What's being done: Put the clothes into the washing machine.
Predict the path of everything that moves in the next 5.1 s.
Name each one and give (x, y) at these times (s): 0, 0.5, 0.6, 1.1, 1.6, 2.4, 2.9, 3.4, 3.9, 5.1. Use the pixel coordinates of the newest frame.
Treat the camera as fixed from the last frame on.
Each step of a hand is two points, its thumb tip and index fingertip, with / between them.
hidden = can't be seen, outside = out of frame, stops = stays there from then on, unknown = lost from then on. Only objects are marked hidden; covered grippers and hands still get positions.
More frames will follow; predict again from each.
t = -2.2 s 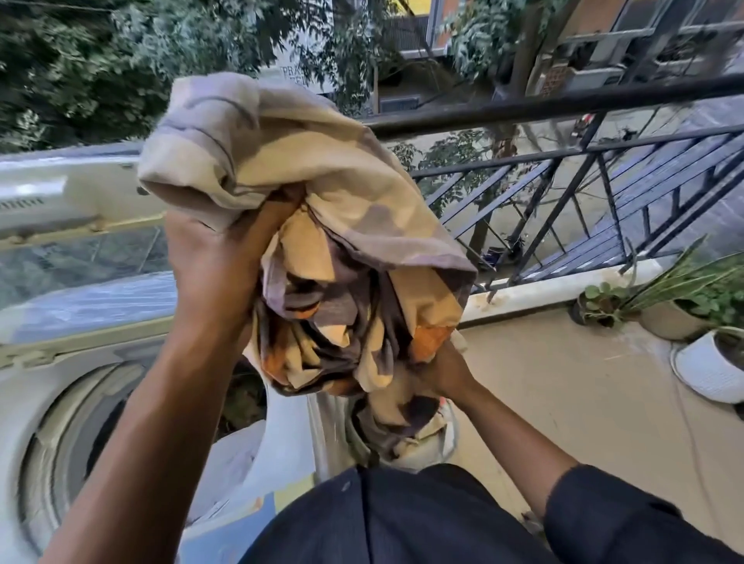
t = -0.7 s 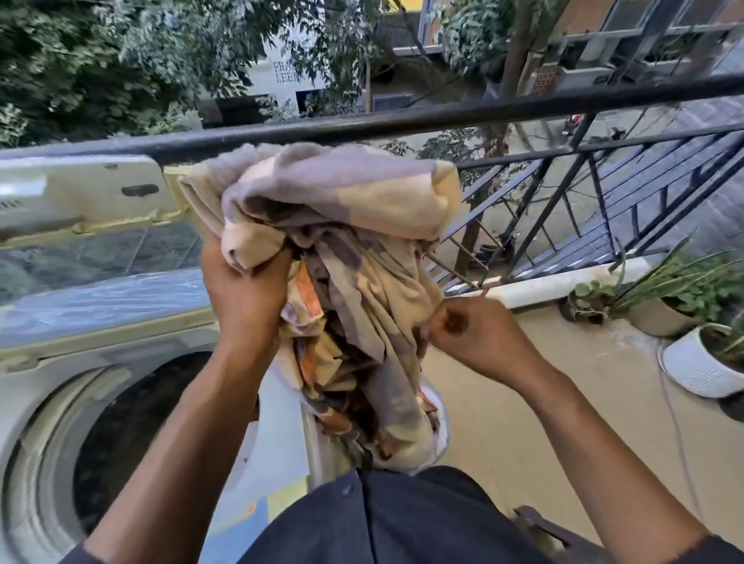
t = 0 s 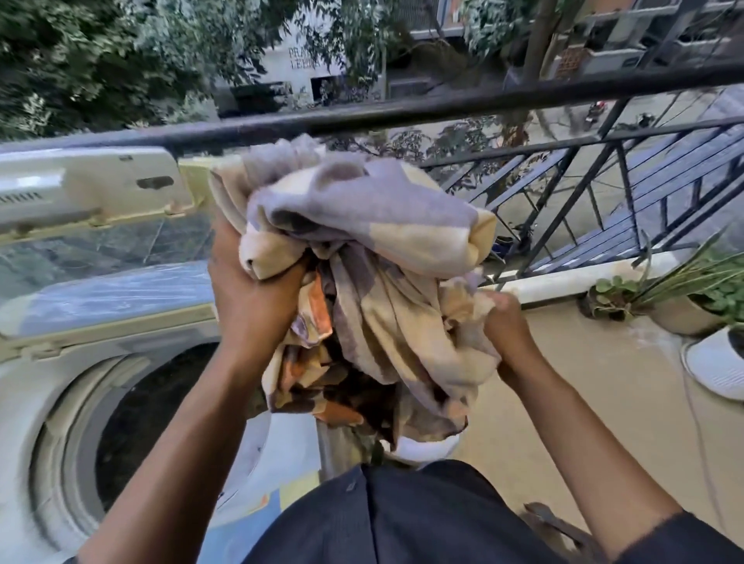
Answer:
beige, purple and orange patterned sheet: (366, 279) (358, 276) (363, 278) (368, 288) (346, 239) (401, 287) (366, 293) (182, 361) (82, 374) (252, 388)
left hand: (309, 238)/(264, 193) (328, 266)/(326, 249) (287, 252)/(338, 232) (357, 273)/(336, 235) (294, 210)/(274, 185) (356, 264)/(306, 212) (292, 313)/(290, 281) (26, 473)/outside outside (212, 431)/(216, 391)
right hand: (466, 304)/(460, 315) (391, 269)/(371, 223) unknown

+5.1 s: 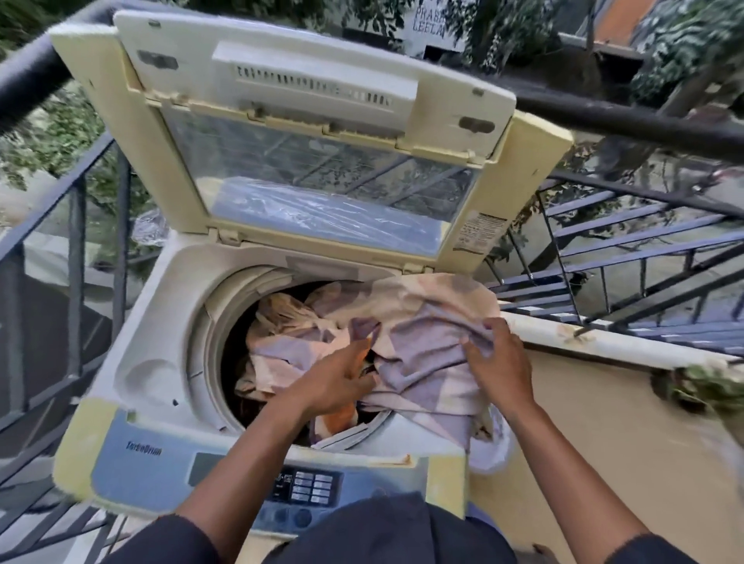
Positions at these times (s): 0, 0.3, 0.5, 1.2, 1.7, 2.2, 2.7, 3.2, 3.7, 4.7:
beige, purple and orange patterned sheet: (378, 343) (381, 345) (379, 345) (300, 337) (312, 354) (329, 361) stops
left hand: (371, 376)/(373, 338) (399, 396)/(388, 334) (367, 374)/(363, 326) (294, 355)/(293, 336) (333, 398)/(347, 389) (404, 385)/(412, 386) (533, 389)/(546, 387) (477, 416)/(483, 414) (457, 406)/(461, 405) (447, 405)/(443, 401)
right hand: (467, 342)/(478, 328) (440, 326)/(433, 323) (353, 312)/(353, 313) (326, 362)/(322, 299) (358, 391)/(357, 378) (433, 388)/(425, 385) (545, 411)/(535, 409) (505, 424)/(497, 419) (455, 403)/(456, 398) (443, 389)/(441, 387)

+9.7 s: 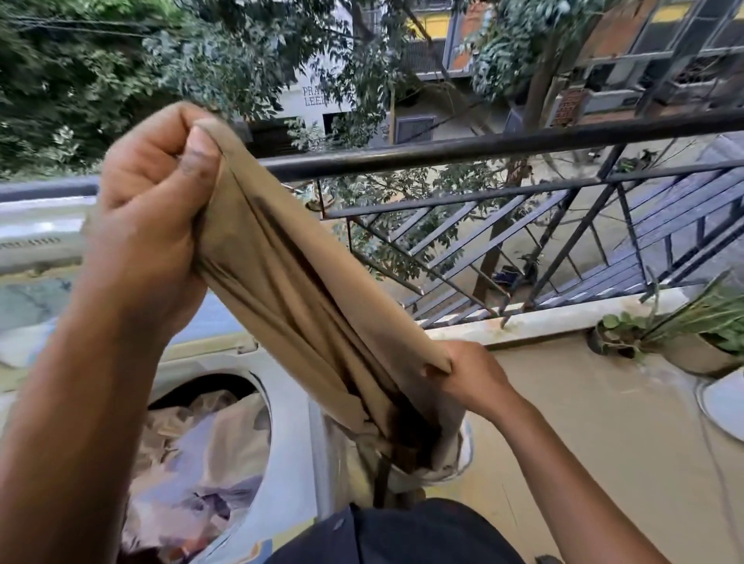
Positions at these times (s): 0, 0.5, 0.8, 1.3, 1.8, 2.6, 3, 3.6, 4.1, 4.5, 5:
plain brown sheet: (343, 326) (371, 381) (377, 387) (380, 397) (348, 386) (371, 388) (354, 372) (330, 387) (357, 377) (337, 383) (310, 343)
left hand: (217, 123)/(231, 154) (255, 245)/(296, 266) (379, 309)/(373, 308) (323, 269)/(345, 280) (253, 247)/(276, 264) (341, 304)/(362, 318) (274, 277)/(305, 286) (202, 272)/(232, 283) (298, 287)/(339, 298) (291, 341)/(301, 346) (241, 263)/(261, 284)
right hand: (426, 372)/(423, 364) (438, 292)/(424, 304) (358, 264)/(362, 300) (384, 353)/(403, 328) (448, 388)/(432, 389) (371, 311)/(386, 306) (431, 314)/(428, 326) (450, 409)/(437, 399) (418, 294)/(399, 277) (351, 331)/(349, 277) (381, 442)/(379, 412)

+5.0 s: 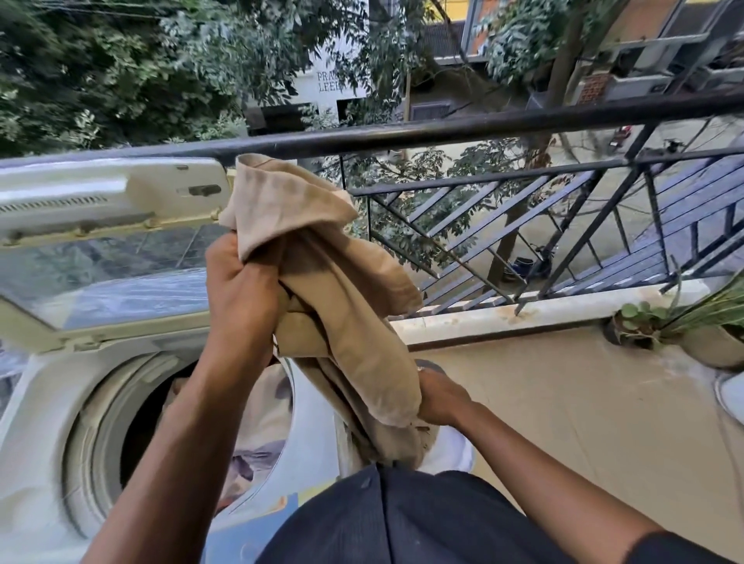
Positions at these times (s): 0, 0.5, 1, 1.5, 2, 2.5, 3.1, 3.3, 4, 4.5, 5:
plain brown sheet: (337, 308) (376, 326) (358, 323) (333, 303) (390, 339) (380, 349) (335, 314) (340, 327) (398, 349) (362, 326) (341, 320)
left hand: (282, 218)/(301, 239) (317, 271)/(318, 264) (322, 282)/(334, 281) (298, 245)/(320, 250) (383, 324)/(370, 276) (358, 299)/(374, 273) (292, 242)/(269, 215) (303, 262)/(315, 238) (348, 320)/(369, 299) (325, 257)/(330, 225) (263, 240)/(244, 215)
right hand: (401, 410)/(398, 384) (452, 235)/(427, 235) (418, 284)/(392, 246) (421, 370)/(407, 370) (430, 241)/(423, 262) (390, 270)/(386, 262) (422, 374)/(411, 364) (456, 347)/(447, 351) (379, 242)/(382, 224) (415, 333)/(410, 315) (448, 348)/(445, 322)

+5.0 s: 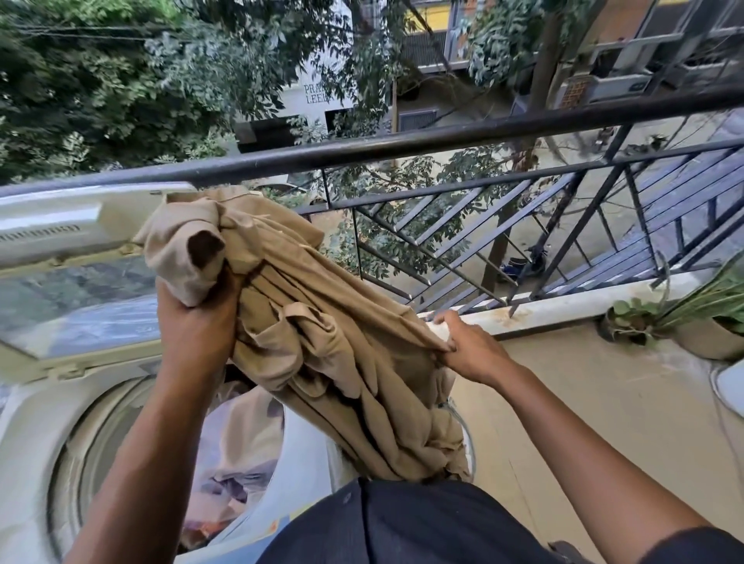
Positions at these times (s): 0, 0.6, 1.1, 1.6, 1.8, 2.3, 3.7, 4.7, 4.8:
plain brown sheet: (325, 337) (383, 374) (352, 354) (355, 356) (373, 364) (366, 352) (369, 352) (328, 306) (328, 308)
left hand: (238, 263)/(219, 238) (392, 322)/(371, 288) (313, 290)/(294, 270) (322, 290)/(303, 271) (349, 316)/(332, 286) (344, 297)/(325, 266) (344, 300)/(328, 282) (268, 240)/(220, 221) (278, 243)/(237, 225)
right hand: (437, 358)/(433, 332) (355, 275)/(348, 293) (409, 371)/(390, 329) (437, 333)/(438, 350) (403, 285)/(399, 305) (396, 304)/(374, 255) (347, 279)/(352, 286) (418, 364)/(412, 371) (432, 341)/(426, 346)

